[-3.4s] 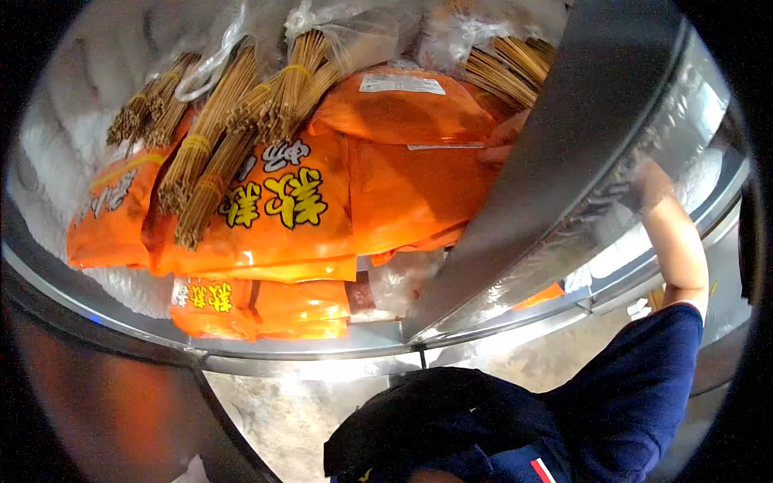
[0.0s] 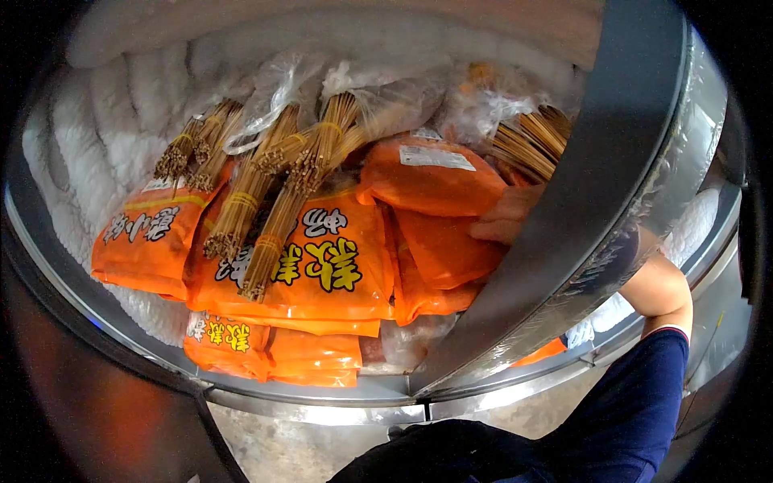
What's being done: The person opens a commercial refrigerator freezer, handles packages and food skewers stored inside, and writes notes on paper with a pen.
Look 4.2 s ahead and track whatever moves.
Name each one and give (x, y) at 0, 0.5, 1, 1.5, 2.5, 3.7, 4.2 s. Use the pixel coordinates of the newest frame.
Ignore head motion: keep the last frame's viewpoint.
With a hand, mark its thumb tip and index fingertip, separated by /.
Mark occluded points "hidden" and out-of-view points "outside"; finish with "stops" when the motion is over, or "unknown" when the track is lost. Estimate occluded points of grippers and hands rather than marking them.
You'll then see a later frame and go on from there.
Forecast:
orange food package with white label: (432, 178) (430, 184) (424, 200) hidden hidden hidden hidden

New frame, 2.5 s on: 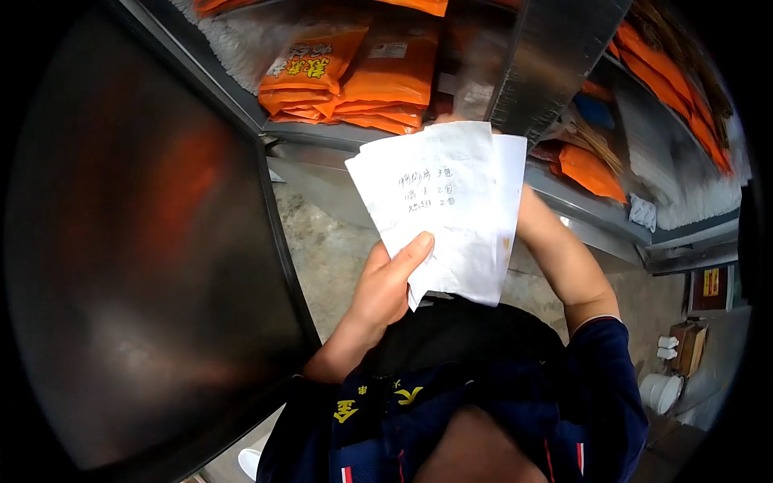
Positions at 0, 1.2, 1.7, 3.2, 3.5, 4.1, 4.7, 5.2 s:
white paper sheets with handwritten notes: (441, 208) (346, 182) stops
black pen: hidden (399, 245) (401, 247) (415, 232) (412, 230) (419, 231) stops
left hand: (422, 234)/(433, 210) (350, 224)/(364, 193) (351, 228)/(365, 195) (359, 219)/(367, 185) stops
right hand: (444, 151)/(430, 134) (365, 223)/(363, 215) (366, 227)/(362, 220) (374, 212)/(373, 208) (374, 211)/(372, 203) (380, 214)/(380, 203) stops

